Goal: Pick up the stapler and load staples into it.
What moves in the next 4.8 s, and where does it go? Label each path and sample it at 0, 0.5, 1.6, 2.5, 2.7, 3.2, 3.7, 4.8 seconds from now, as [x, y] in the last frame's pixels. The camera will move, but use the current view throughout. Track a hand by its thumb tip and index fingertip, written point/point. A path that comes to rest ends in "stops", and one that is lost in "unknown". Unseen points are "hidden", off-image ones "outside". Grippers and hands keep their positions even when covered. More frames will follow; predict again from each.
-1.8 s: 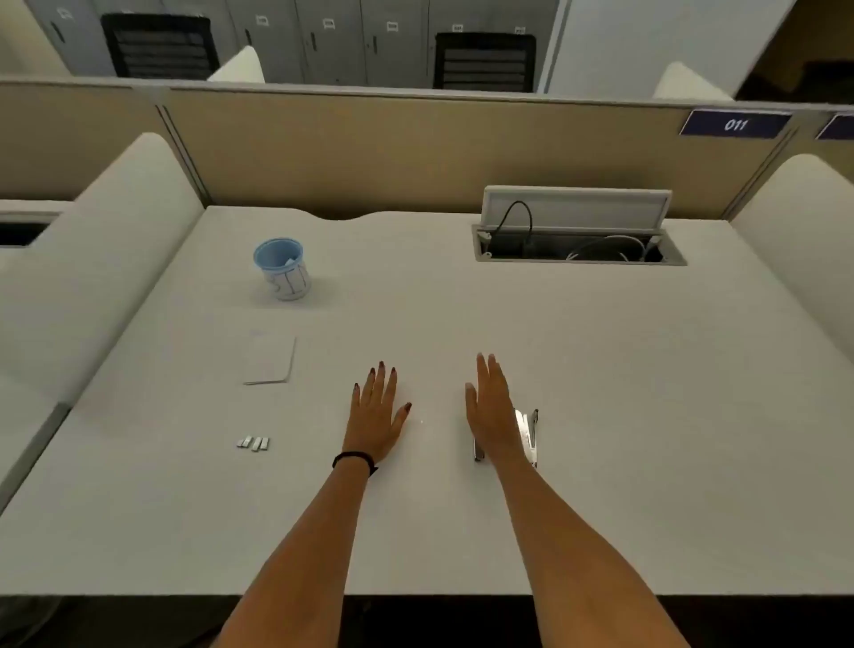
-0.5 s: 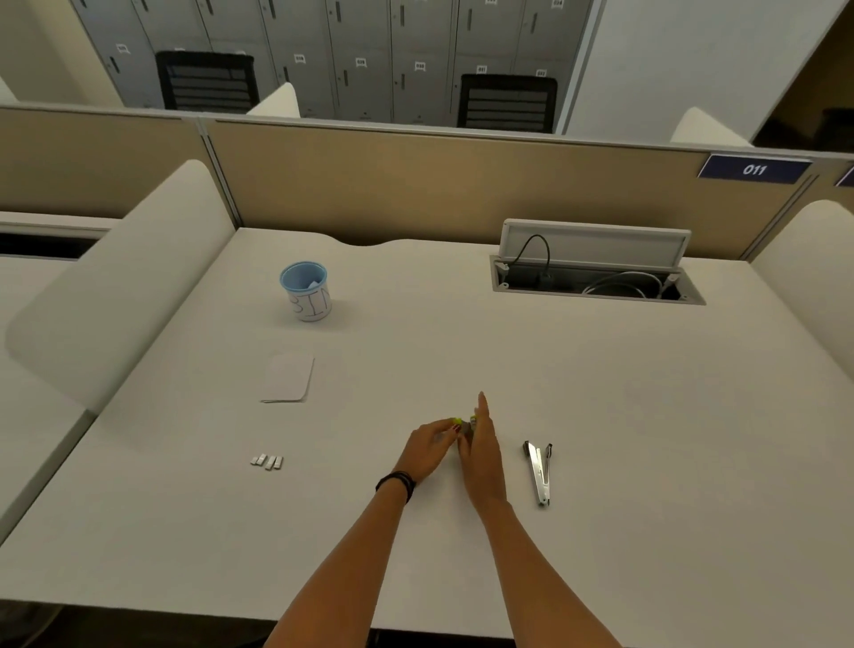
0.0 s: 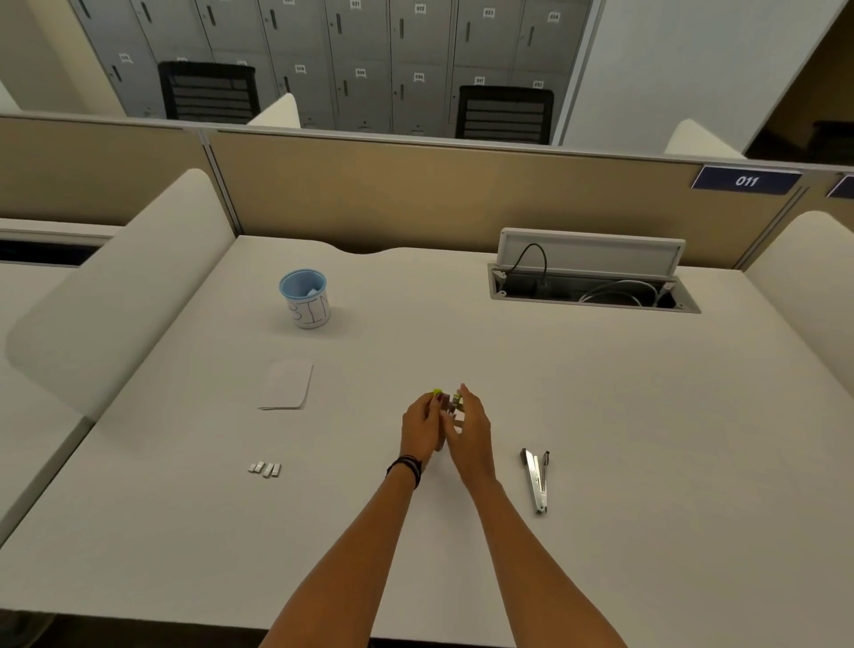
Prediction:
left hand: [437, 398]/[450, 406] [426, 397]/[441, 414] [417, 385]/[434, 410] [418, 391]/[434, 417] [420, 387]/[436, 414] [425, 391]/[439, 417] [426, 394]/[440, 420] [427, 388]/[448, 413]
right hand: [444, 410]/[461, 383] [431, 395]/[435, 416] [431, 398]/[440, 419] [432, 406]/[436, 424] [433, 401]/[440, 419] [437, 402]/[448, 416] [435, 405]/[448, 418] [442, 400]/[450, 420]

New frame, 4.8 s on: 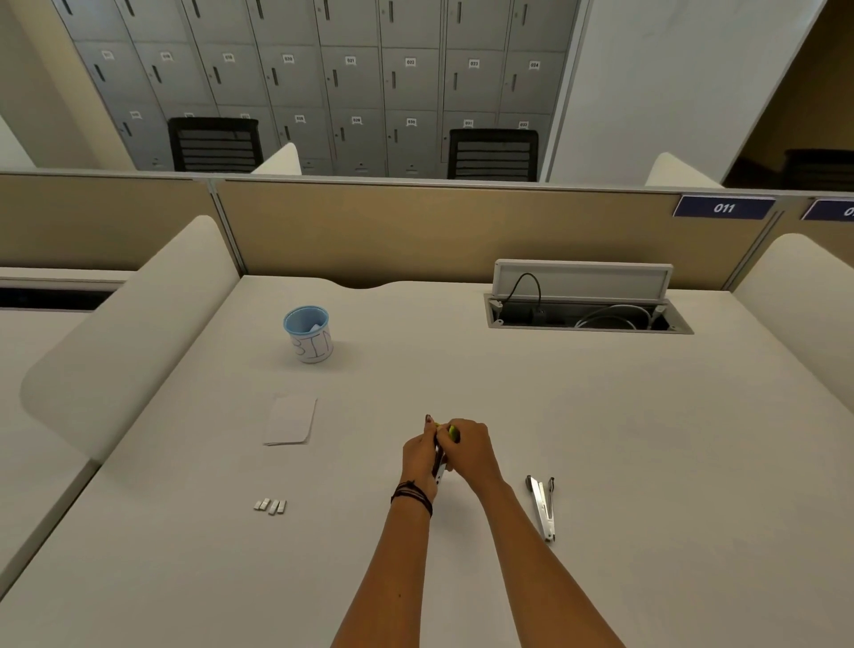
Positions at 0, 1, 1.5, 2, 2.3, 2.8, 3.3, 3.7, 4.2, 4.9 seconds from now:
grey stapler with green tips: [442, 454] [443, 450] [439, 459] [442, 453] [445, 450] [445, 446] [415, 462] [395, 453] [394, 459] [426, 444]
left hand: [429, 417]/[451, 441] [427, 424]/[445, 446] [424, 420]/[447, 440] [426, 422]/[442, 448] [429, 425]/[448, 444] [428, 422]/[447, 439] [378, 420]/[393, 421] [348, 422]/[368, 411] [346, 429]/[363, 417] [365, 416]/[378, 425]
right hand: [445, 428]/[453, 449] [436, 432]/[458, 442] [434, 429]/[443, 452] [437, 434]/[448, 449] [441, 435]/[457, 445] [436, 429]/[458, 438] [450, 435]/[456, 453] [447, 455]/[437, 466] [462, 477]/[451, 485] [478, 448]/[473, 444]

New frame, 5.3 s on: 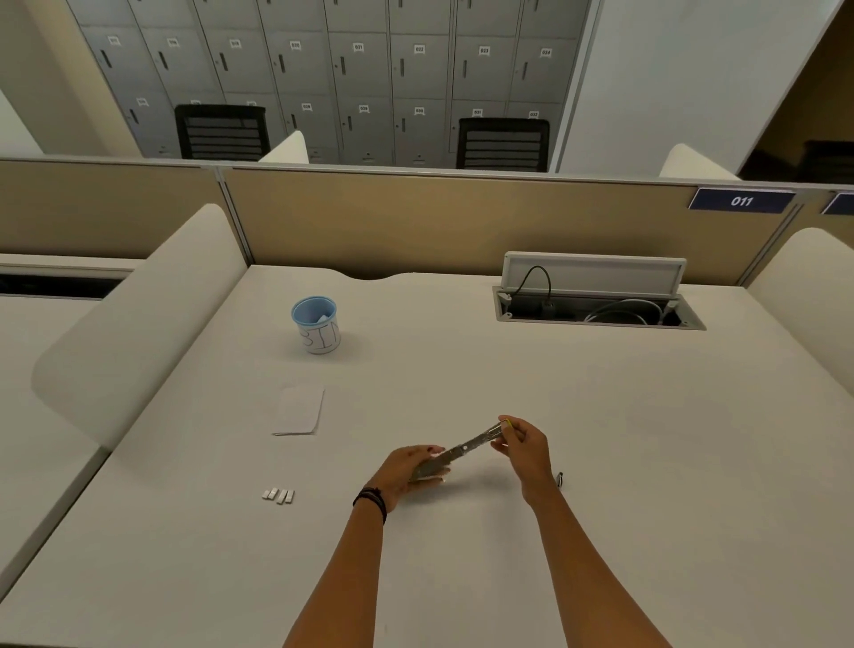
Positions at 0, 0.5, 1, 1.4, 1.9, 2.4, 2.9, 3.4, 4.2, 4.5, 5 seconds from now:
grey stapler with green tips: [458, 452] [469, 454] [464, 447] [463, 445] [458, 440] [457, 440] [439, 435] [377, 451] [241, 497] [238, 498] [287, 470]
small strip of staples: [290, 496] [290, 496] [290, 496] [290, 496] [290, 496] [290, 496] [290, 496] [290, 496] [290, 496] [283, 489] [302, 451]
left hand: [434, 452]/[445, 456] [465, 444]/[486, 464] [460, 432]/[473, 454] [460, 429]/[474, 451] [453, 424]/[469, 442] [459, 421]/[476, 439] [432, 425]/[453, 429] [371, 436]/[387, 437] [227, 489]/[240, 490] [226, 487]/[241, 488] [279, 462]/[287, 463]
right hand: [505, 426]/[498, 419] [498, 413]/[493, 410] [484, 407]/[481, 396] [476, 416]/[476, 388] [466, 421]/[467, 387] [469, 423]/[474, 396] [451, 424]/[448, 423] [382, 448]/[376, 452] [287, 508]/[281, 484] [285, 497]/[282, 480] [302, 456]/[308, 437]

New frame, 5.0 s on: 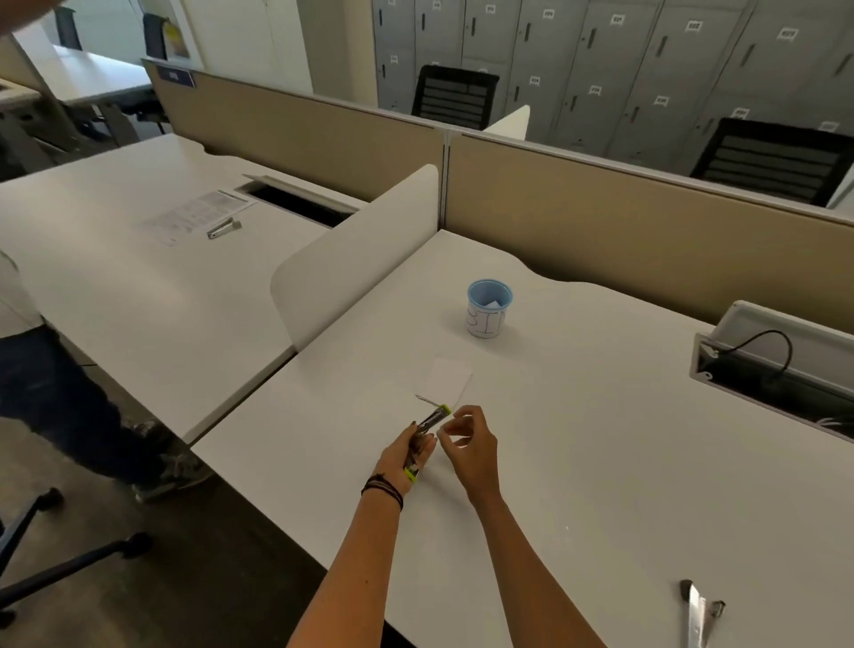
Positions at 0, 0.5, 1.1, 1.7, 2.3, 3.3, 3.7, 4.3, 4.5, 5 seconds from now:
grey stapler with green tips: [422, 437] [471, 435] [506, 446] [515, 461] [513, 468] [527, 476] [529, 484] [524, 490] [528, 487] [535, 489]
small strip of staples: [446, 430] [492, 429] [527, 444] [530, 453] hidden hidden hidden hidden hidden hidden
left hand: [417, 426]/[424, 431] [467, 422]/[471, 435] [497, 438]/[511, 454] [509, 448]/[528, 466] [512, 451]/[523, 471] [528, 460]/[548, 487] [542, 473]/[547, 487] [541, 475]/[549, 494] [543, 476]/[551, 492] [540, 465]/[554, 496]
right hand: [441, 433]/[452, 418] [486, 433]/[499, 417] [519, 447]/[532, 429] [520, 456]/[533, 435] [522, 460]/[536, 440] [577, 443]/[564, 435] [557, 474]/[552, 464] [541, 463]/[560, 465] [532, 469]/[563, 466] [543, 464]/[562, 460]

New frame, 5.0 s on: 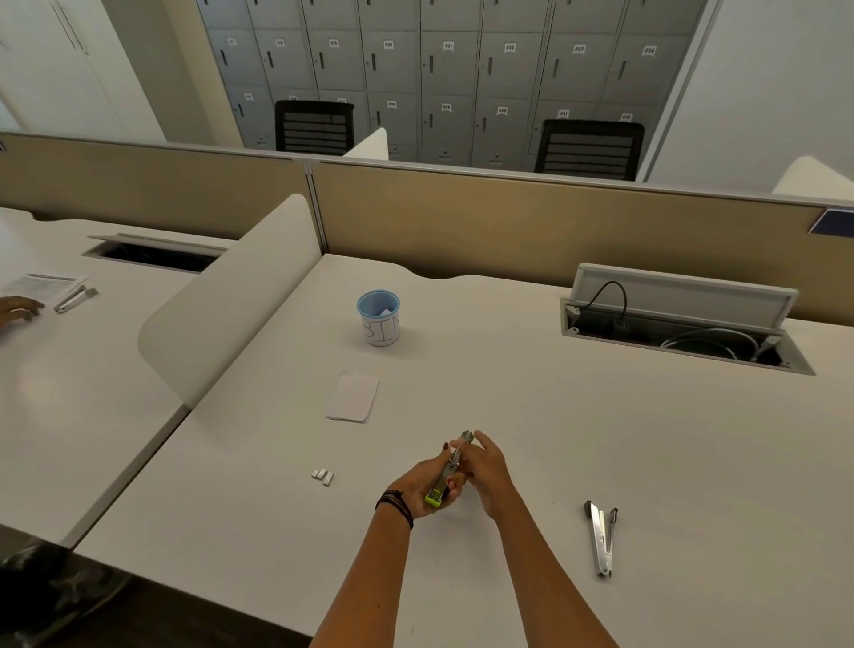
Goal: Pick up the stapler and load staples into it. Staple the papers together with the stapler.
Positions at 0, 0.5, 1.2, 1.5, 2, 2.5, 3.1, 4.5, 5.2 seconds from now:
grey stapler with green tips: [450, 468] [455, 469] [484, 450] [491, 444] [484, 443] [481, 439] [480, 444] [529, 466] [480, 428]
left hand: [448, 444]/[465, 467] [455, 447]/[471, 467] [458, 443]/[474, 464] [453, 403]/[484, 441] [469, 441]/[481, 456] [462, 435]/[477, 453] [457, 433]/[472, 446] [511, 455]/[530, 477] [472, 462]/[488, 452]
right hand: [451, 443]/[470, 435] [461, 447]/[479, 436] [507, 431]/[533, 417] [506, 435]/[526, 419] [500, 440]/[504, 420] [504, 411]/[484, 416] [524, 411]/[489, 426] [582, 432]/[540, 450] [489, 405]/[474, 411]

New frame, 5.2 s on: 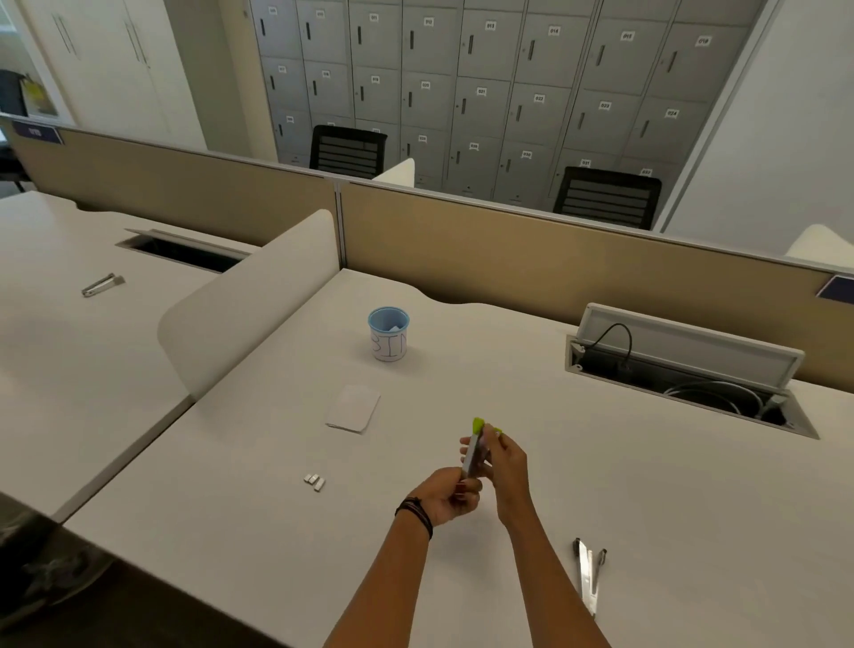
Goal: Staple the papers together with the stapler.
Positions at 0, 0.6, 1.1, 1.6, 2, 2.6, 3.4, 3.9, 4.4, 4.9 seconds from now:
grey stapler with green tips: [474, 449] [399, 406] [363, 416] [365, 418] [364, 418] [411, 406] [473, 432] [529, 482] [536, 484] [542, 480]
small white paper sheets: [354, 409] [354, 409] [350, 407] [351, 406] [350, 403] [373, 393] [440, 398] [475, 432] [485, 444] [484, 444]
left hand: [463, 483]/[480, 474] [365, 427]/[366, 438] [344, 404]/[330, 392] [344, 403]/[333, 393] [335, 402]/[333, 395] [353, 393]/[356, 383] [421, 381]/[432, 383] [465, 422]/[471, 412] [475, 433]/[475, 426] [475, 432]/[473, 423]
right hand: [485, 427]/[469, 432] [396, 419]/[387, 408] [363, 419]/[360, 415] [361, 417]/[360, 414] [360, 417]/[360, 415] [391, 398]/[398, 399] [473, 398]/[467, 409] [538, 440]/[522, 451] [559, 453]/[523, 450] [567, 452]/[531, 441]

